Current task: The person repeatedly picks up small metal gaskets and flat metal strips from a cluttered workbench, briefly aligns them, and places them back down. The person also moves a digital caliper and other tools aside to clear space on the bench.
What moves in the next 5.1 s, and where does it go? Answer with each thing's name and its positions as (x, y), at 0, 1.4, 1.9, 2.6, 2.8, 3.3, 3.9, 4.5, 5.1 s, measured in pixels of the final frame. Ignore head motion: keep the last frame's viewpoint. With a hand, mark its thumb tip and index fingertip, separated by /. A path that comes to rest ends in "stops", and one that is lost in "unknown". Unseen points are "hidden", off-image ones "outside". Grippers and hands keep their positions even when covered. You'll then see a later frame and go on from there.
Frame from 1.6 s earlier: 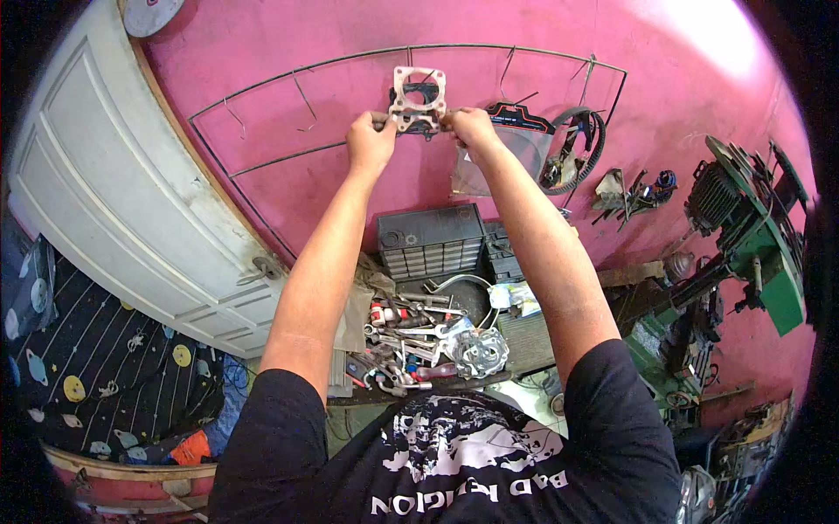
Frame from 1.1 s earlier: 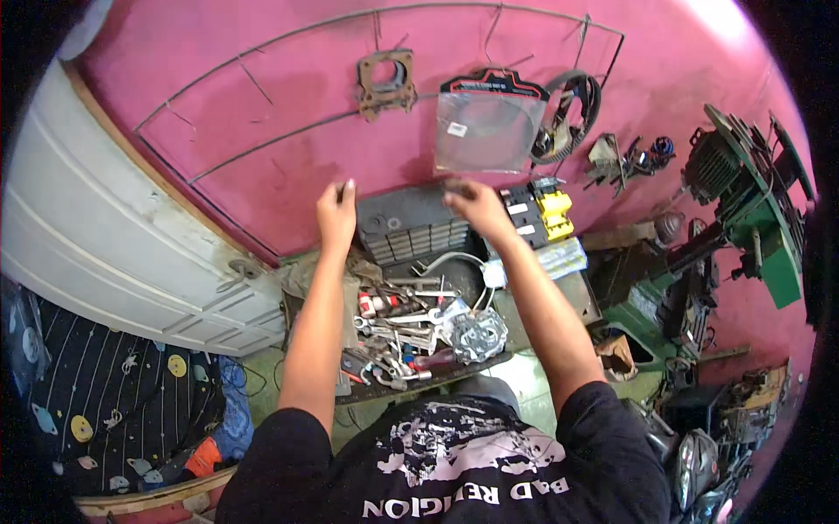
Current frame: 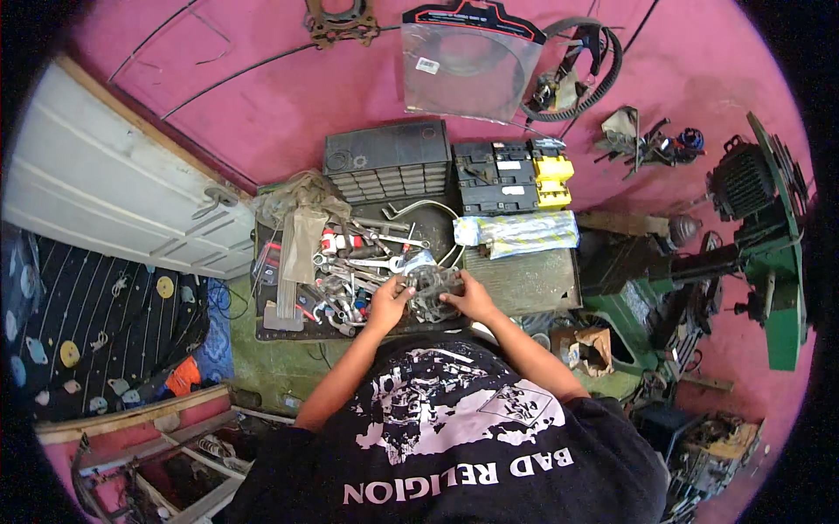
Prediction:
dark worn metal gasket: (431, 288) (342, 16) (341, 12) (341, 12) (341, 12) (341, 12) hidden hidden hidden
light grey metal gasket: hidden (441, 296) (441, 296) (441, 296) (442, 296) (427, 258) (351, 24) (349, 21) (341, 14)
left hand: (413, 289)/(407, 283) (317, 41)/(322, 44) (426, 278)/(418, 264) (422, 303)/(417, 288) (425, 300)/(417, 292) (408, 271)/(404, 265) (315, 68)/(312, 65) (324, 60)/(326, 61) (432, 306)/(423, 276)
right hand: (445, 294)/(455, 279) (366, 38)/(364, 50) (444, 294)/(449, 274) (459, 298)/(462, 275) (458, 293)/(464, 278) (447, 280)/(444, 275) (389, 56)/(393, 55) (378, 44)/(376, 48) (455, 289)/(446, 268)

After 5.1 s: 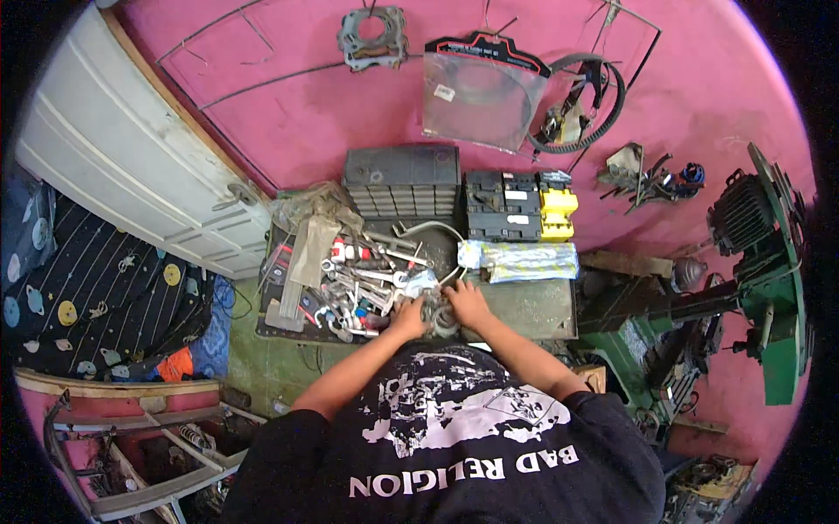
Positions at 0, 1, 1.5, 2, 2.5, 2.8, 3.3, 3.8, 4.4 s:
shiny round-bore metal gasket: hidden (438, 302) (431, 266) (399, 125) (371, 23) (376, 41) stops
left hand: (429, 324)/(423, 295) (417, 292)/(414, 286) (405, 274)/(404, 271) (367, 143)/(364, 146) (340, 38)/(337, 45) (352, 63)/(351, 66) (432, 287)/(428, 279) (428, 307)/(426, 291) (426, 319)/(420, 299)
right hand: (453, 310)/(447, 289) (449, 292)/(448, 277) (448, 281)/(454, 262) (418, 163)/(422, 167) (396, 50)/(403, 53) (404, 72)/(407, 72) (436, 289)/(442, 281) (449, 304)/(448, 288) (448, 315)/(443, 289)

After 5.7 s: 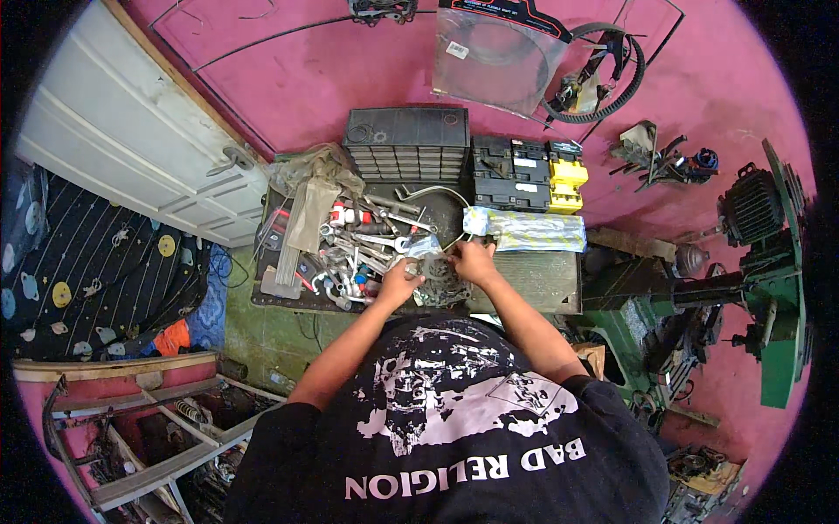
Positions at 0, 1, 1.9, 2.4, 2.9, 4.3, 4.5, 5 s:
four-lobed metal gasket: (437, 274) (417, 164) (388, 0) outside outside outside hidden hidden
square grey metal gasket: hidden (442, 277) (442, 277) (442, 277) (448, 281) (405, 82) outside outside
left hand: (424, 277)/(418, 267) (390, 187)/(389, 190) (356, 24)/(358, 33) (439, 269)/(434, 246) (435, 285)/(435, 267) (377, 111)/(378, 105) (354, 10)/(356, 7) (361, 34)/(365, 30)
right hand: (452, 259)/(454, 253) (435, 191)/(430, 185) (407, 30)/(407, 29) (460, 264)/(472, 253) (468, 274)/(474, 263) (437, 117)/(431, 113) (431, 19)/(426, 15) (417, 23)/(412, 23)

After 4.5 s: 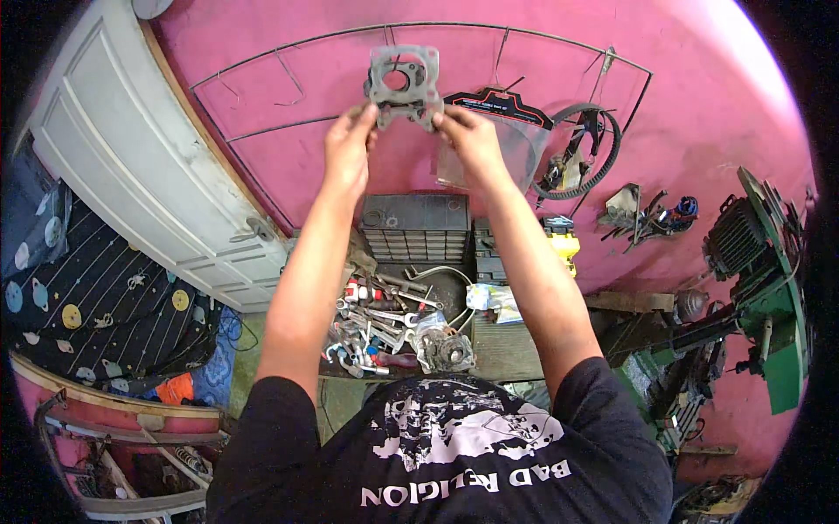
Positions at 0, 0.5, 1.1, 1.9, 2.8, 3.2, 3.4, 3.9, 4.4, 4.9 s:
thin dark steel gasket: (450, 352) (450, 352) (454, 351) (446, 341) (418, 301) (416, 208) (415, 102) (405, 92) stops
left hand: (376, 111)/(377, 106) (380, 129)/(383, 125) (443, 359)/(439, 337) (424, 340)/(421, 338) (394, 308)/(395, 306) (385, 229)/(384, 227) (376, 131)/(374, 130) (372, 116)/(369, 115) (436, 327)/(435, 315) (443, 355)/(440, 345)
right hand: (439, 121)/(434, 116) (426, 121)/(422, 119) (464, 351)/(475, 340) (462, 341)/(470, 320) (441, 316)/(443, 309) (445, 226)/(448, 211) (447, 126)/(454, 109) (431, 103)/(438, 98) (451, 316)/(458, 306) (471, 345)/(483, 331)

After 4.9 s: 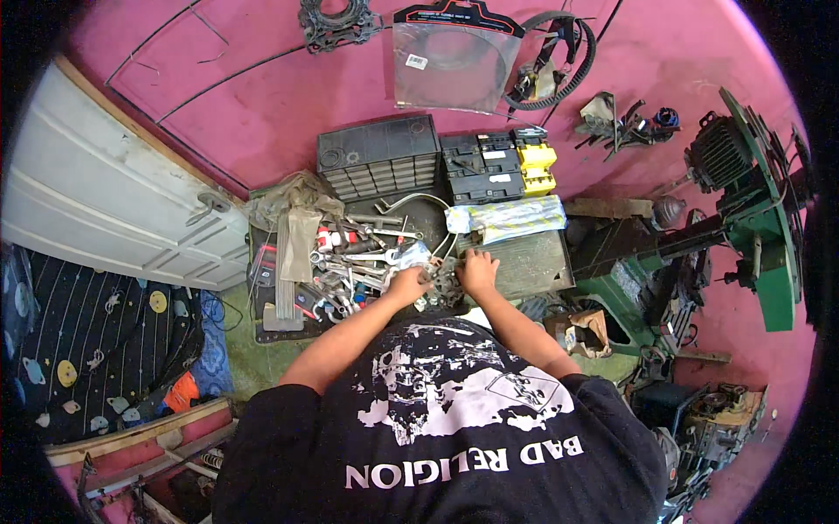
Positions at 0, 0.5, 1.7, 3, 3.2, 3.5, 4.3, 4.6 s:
dull grey metal gasket: hidden (436, 273) (362, 18) (342, 21) stops
blue-black head gasket: hidden hidden (437, 289) (437, 289) (437, 289) (443, 288) (425, 280) (413, 263)
left hand: (432, 287)/(426, 277) (424, 280)/(419, 273) (313, 58)/(314, 54) (399, 222)/(395, 218) (429, 291)/(422, 269) (430, 283)/(422, 270) (414, 288)/(408, 284) (402, 271)/(398, 270)
right hand: (458, 271)/(468, 254) (438, 263)/(445, 250) (382, 65)/(383, 64) (428, 237)/(435, 229) (445, 275)/(457, 258) (453, 276)/(457, 263) (439, 272)/(441, 264) (434, 266)/(442, 251)

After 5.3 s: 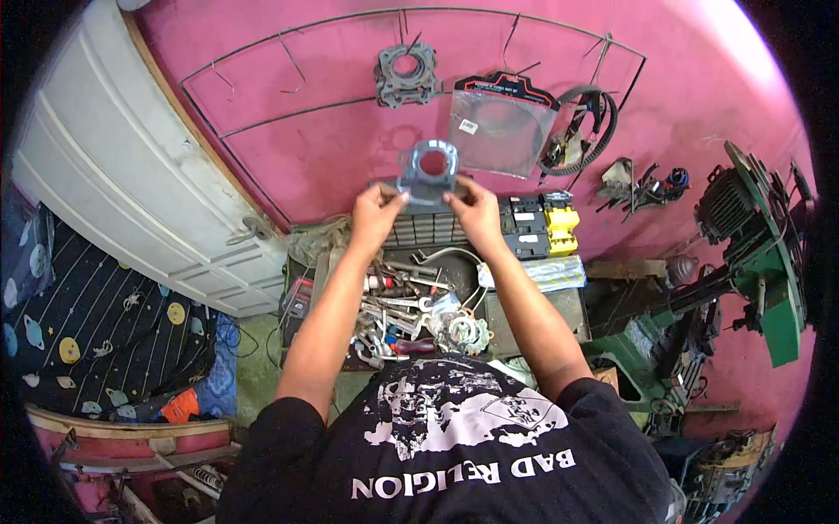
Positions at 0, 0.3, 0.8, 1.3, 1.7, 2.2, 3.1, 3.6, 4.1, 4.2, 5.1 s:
blue-black head gasket: (429, 173) (422, 49) (405, 80) (405, 80) (405, 80) (405, 80) (405, 80) hidden hidden hidden hidden
bright silver gasket: (463, 333) (463, 333) (463, 333) (463, 333) (461, 329) (452, 314) (419, 133) (411, 68) (404, 78) stops
left hand: (407, 196)/(402, 197) (398, 78)/(392, 81) (393, 124)/(392, 127) (454, 344)/(449, 317) (449, 339)/(446, 326) (432, 313)/(432, 310) (389, 159)/(382, 143) (390, 83)/(386, 76) (410, 204)/(411, 200) (435, 255)/(434, 252) (455, 340)/(451, 327)
right hand: (447, 199)/(454, 181) (442, 77)/(457, 58) (432, 125)/(435, 112) (465, 330)/(467, 300) (472, 335)/(469, 308) (469, 315)/(483, 303) (434, 170)/(443, 140) (428, 99)/(440, 71) (457, 246)/(463, 227) (466, 296)/(471, 281) (482, 331)/(478, 320)

